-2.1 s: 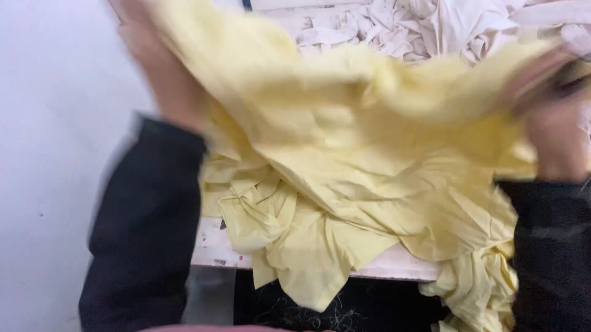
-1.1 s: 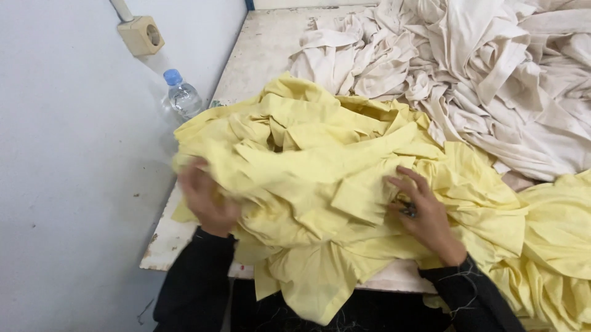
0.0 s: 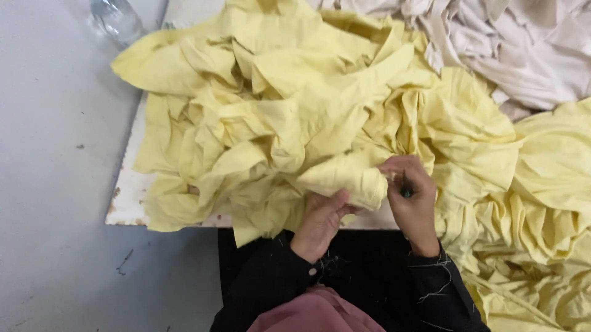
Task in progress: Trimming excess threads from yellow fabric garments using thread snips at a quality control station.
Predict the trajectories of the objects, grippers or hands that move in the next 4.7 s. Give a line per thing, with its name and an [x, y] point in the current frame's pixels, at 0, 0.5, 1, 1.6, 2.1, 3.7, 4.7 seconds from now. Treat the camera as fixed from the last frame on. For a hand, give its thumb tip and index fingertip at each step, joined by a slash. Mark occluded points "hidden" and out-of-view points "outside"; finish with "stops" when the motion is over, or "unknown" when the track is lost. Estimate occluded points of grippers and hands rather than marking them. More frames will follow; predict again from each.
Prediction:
yellow shirt: [309, 124] [314, 140] [318, 145] stops
black thread snips: [405, 187] [412, 243] [460, 257] [407, 227] [386, 231] [417, 251] [376, 231]
left hand: [345, 194]/[347, 174] [351, 226]/[347, 209] [342, 232]/[321, 240] [345, 232]/[331, 212] [349, 234]/[329, 211] [336, 224]/[309, 199] [337, 226]/[314, 201]
right hand: [387, 177]/[384, 167] [379, 240]/[382, 216] [428, 249]/[414, 260] [399, 250]/[403, 215] [378, 236]/[386, 225] [413, 263]/[397, 254] [361, 239]/[366, 223]

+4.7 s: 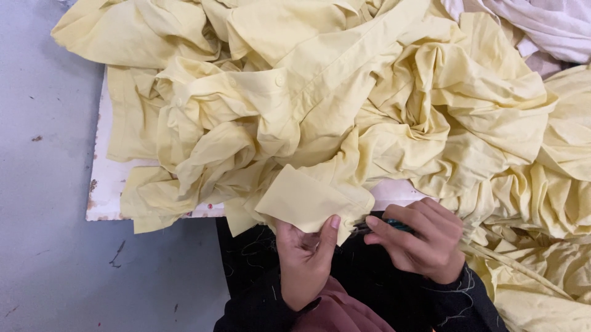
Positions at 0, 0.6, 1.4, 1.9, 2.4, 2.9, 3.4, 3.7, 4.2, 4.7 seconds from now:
black thread snips: [380, 226] [472, 267] [386, 224] [491, 248] [425, 213] [418, 203] [396, 252] [512, 257] [397, 213] [396, 214]
left hand: [336, 220]/[308, 191] [338, 223]/[295, 187] [339, 219]/[321, 182] [354, 225]/[341, 190] [307, 188]/[284, 162] [332, 208]/[329, 194] [334, 234]/[340, 218] [324, 227]/[329, 213] [318, 238]/[323, 189] [317, 244]/[318, 207]
right hand: [363, 234]/[369, 218] [428, 248]/[415, 258] [376, 223]/[386, 223] [449, 224]/[445, 227] [408, 185]/[409, 175] [392, 188]/[398, 177] [368, 211]/[370, 210] [477, 240]/[461, 239] [383, 219]/[394, 201] [382, 217]/[392, 205]

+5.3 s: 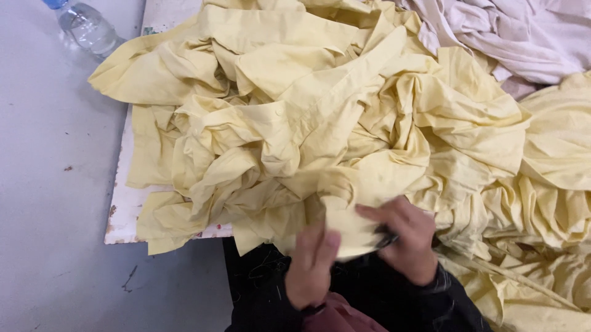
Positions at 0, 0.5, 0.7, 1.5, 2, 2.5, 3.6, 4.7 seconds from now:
black thread snips: [385, 238] [456, 203] [454, 195] [422, 237] [447, 285] [386, 244] [413, 232] [422, 302]
left hand: [328, 234]/[343, 220] [351, 229]/[343, 229] [326, 225]/[330, 216] [354, 241]/[354, 206] [355, 248]/[354, 213] [354, 241]/[368, 213] [317, 207]/[317, 197] [339, 223]/[334, 189]
right hand: [379, 224]/[367, 211] [444, 192]/[413, 169] [440, 185]/[414, 175] [391, 217]/[392, 221] [405, 302]/[406, 301] [369, 257]/[384, 215] [375, 221]/[373, 224] [389, 272]/[376, 280]

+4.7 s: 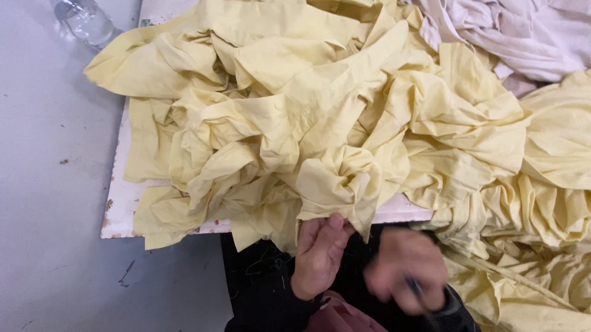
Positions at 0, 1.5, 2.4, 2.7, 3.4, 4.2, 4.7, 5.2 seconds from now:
black thread snips: [420, 297] [381, 229] [377, 224] [378, 226] [391, 271] [393, 226] [409, 231] [432, 239]
left hand: [337, 217]/[332, 183] [348, 223]/[356, 204] [348, 233]/[333, 208] [346, 232]/[330, 208] [341, 217]/[338, 212] [321, 211]/[315, 223] [334, 228]/[304, 243] [337, 222]/[298, 238]
right hand: [387, 267]/[374, 275] [364, 233]/[383, 227] [362, 231]/[381, 223] [375, 229]/[387, 226] [373, 257]/[368, 259] [368, 228]/[363, 214] [368, 218]/[385, 195] [389, 211]/[391, 225]

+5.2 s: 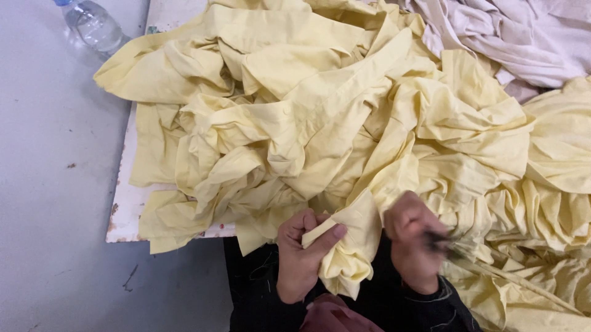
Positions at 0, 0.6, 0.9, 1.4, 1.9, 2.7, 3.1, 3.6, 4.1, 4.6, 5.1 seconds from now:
yellow shirt: [319, 140] [319, 140] [315, 142] [317, 148] [330, 139] [354, 120] [358, 108] [360, 104] [355, 108] [354, 114] [367, 115]
black thread snips: [441, 243] [431, 179] [417, 192] [492, 208] [477, 55] [414, 53] [403, 49] [420, 41] [398, 54] [443, 39] [430, 43]
left hand: [345, 227]/[307, 243] [338, 226]/[350, 221] [309, 227]/[317, 188] [317, 249]/[321, 252] [354, 32]/[338, 29] [345, 37]/[349, 51] [355, 32]/[355, 32] [351, 29]/[352, 29] [354, 29]/[355, 28] [323, 33]/[329, 24] [358, 47]/[373, 53]
right hand: [398, 215]/[400, 230] [417, 165]/[396, 161] [399, 188]/[407, 192] [423, 180]/[422, 163] [421, 39]/[442, 42] [363, 35]/[375, 35] [356, 34]/[363, 25] [375, 20]/[382, 12] [359, 58]/[351, 37] [390, 41]/outside [374, 29]/[391, 27]

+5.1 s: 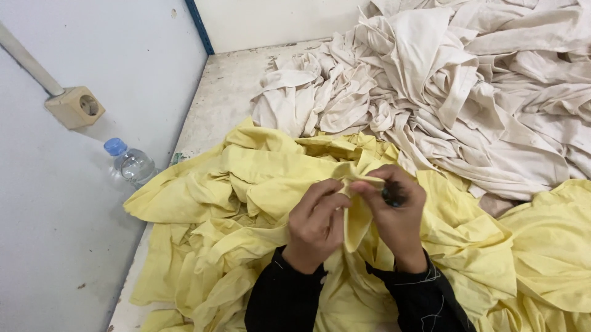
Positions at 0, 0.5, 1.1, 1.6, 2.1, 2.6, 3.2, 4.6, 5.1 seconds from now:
yellow shirt: [351, 249] [352, 247] [355, 245] [349, 246] [347, 243] [351, 245] [347, 247] [314, 263] [286, 309]
black thread snips: [392, 194] [384, 191] [384, 187] [393, 189] [383, 191] [389, 197] [415, 210] hidden outside
left hand: [338, 196]/[350, 201] [351, 195]/[344, 195] [357, 198]/[345, 188] [350, 197]/[345, 188] [350, 193]/[345, 188] [350, 187]/[347, 187] [315, 178]/[313, 168] outside outside
right hand: [350, 183]/[362, 181] [352, 180]/[349, 186] [351, 179]/[350, 186] [354, 196]/[353, 186] [350, 189]/[352, 185] [352, 193]/[355, 188] [378, 200]/[370, 173] [529, 227]/[525, 268] outside

